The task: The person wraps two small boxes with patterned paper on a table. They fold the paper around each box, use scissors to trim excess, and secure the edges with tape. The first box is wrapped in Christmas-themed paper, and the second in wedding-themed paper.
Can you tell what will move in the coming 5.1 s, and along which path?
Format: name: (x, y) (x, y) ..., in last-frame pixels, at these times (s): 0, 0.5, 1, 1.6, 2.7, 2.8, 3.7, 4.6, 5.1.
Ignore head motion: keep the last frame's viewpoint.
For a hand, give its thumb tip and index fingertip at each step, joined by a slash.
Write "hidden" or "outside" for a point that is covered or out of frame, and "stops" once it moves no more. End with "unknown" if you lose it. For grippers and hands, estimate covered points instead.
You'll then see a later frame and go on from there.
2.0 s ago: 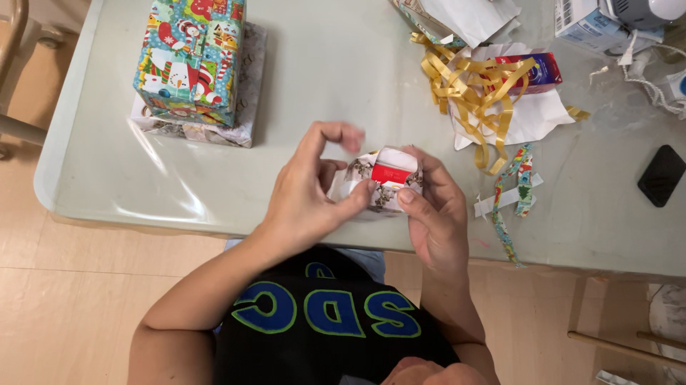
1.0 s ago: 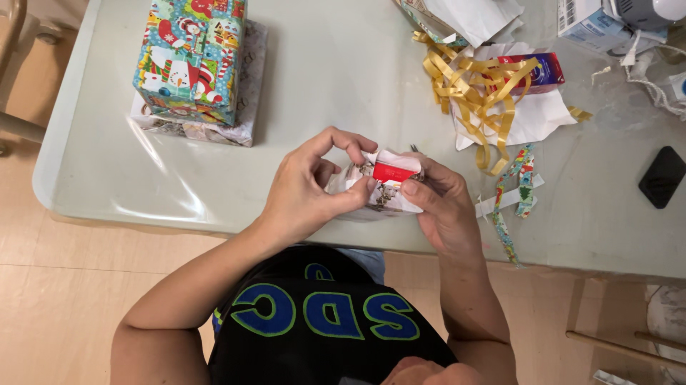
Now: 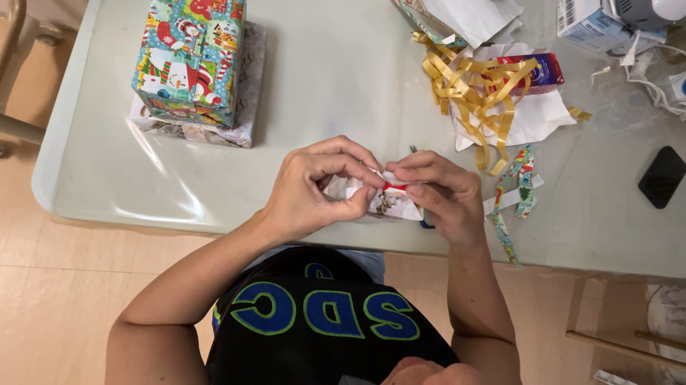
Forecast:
small box in wedding-themed paper: (384, 196) (382, 199) (379, 201) (382, 201) (363, 200) (363, 200) (358, 196) (372, 196) (353, 177)
left hand: (365, 194)/(377, 182) (367, 195)/(373, 184) (364, 203)/(384, 178) (365, 204)/(367, 199) (350, 227)/(367, 180) (356, 224)/(369, 193) (342, 183)/(367, 198) (338, 182)/(369, 184) (316, 180)/(327, 158)
right hand: (413, 186)/(402, 172) (418, 197)/(402, 182) (432, 225)/(399, 191) (396, 243)/(398, 201) (386, 219)/(394, 199) (385, 219)/(394, 199) (392, 212)/(397, 192) (375, 218)/(404, 176) (368, 214)/(388, 171)

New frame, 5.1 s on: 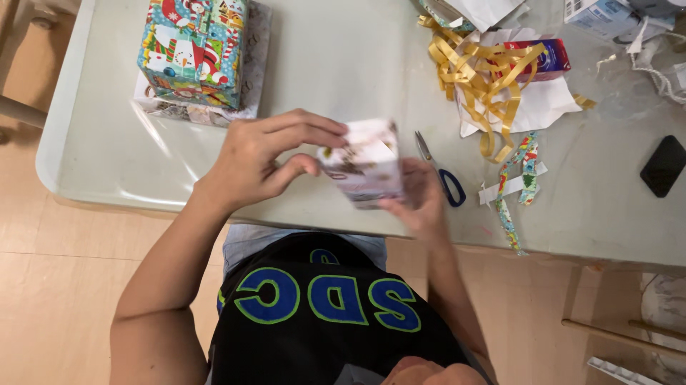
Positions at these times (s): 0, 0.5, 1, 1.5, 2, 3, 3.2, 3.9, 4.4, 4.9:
small box in wedding-themed paper: (364, 163) (352, 181) (397, 177) (393, 173) (389, 168) (361, 113) stops
small roll of clear tape: hidden hidden hidden hidden hidden (341, 160) (344, 162) (354, 167) (368, 185) (379, 185)
left hand: (326, 164)/(339, 141) (337, 205)/(324, 196) (373, 206)/(360, 135) (370, 203)/(376, 142) (365, 196)/(375, 145) (301, 148)/(321, 81) (334, 187)/(342, 108) (309, 172)/(328, 100) (349, 215)/(348, 138) (331, 186)/(358, 130)
right hand: (376, 200)/(399, 156) (381, 178)/(352, 162) (433, 211)/(449, 117) (403, 197)/(422, 178) (407, 190)/(434, 182) (355, 168)/(362, 141) (356, 160)/(358, 155) (344, 186)/(364, 141) (377, 172)/(359, 166) (382, 163)/(370, 169)

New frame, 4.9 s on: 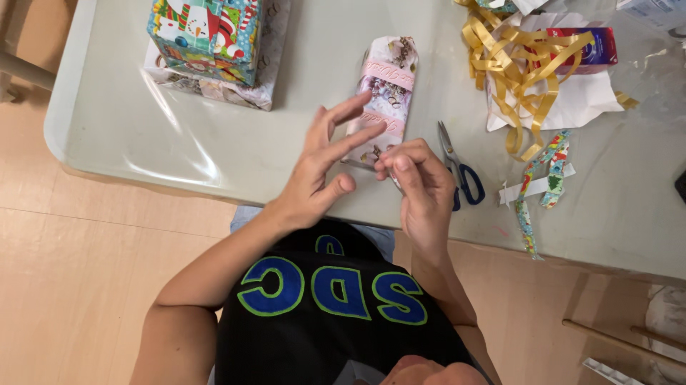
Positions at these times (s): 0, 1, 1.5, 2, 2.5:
blue-handled scissors: (457, 167) (457, 167) (457, 167) (450, 171) (456, 192)
small roll of clear tape: (398, 183) (361, 178) (364, 202) (367, 206) (353, 206)
left hand: (350, 183)/(380, 124) (363, 155)/(367, 149) (362, 154)/(374, 145) (374, 192)/(386, 155) (365, 196)/(394, 167)
right hand: (402, 159)/(389, 164) (354, 188)/(357, 161) (365, 186)/(358, 179) (450, 185)/(460, 175) (456, 210)/(466, 201)

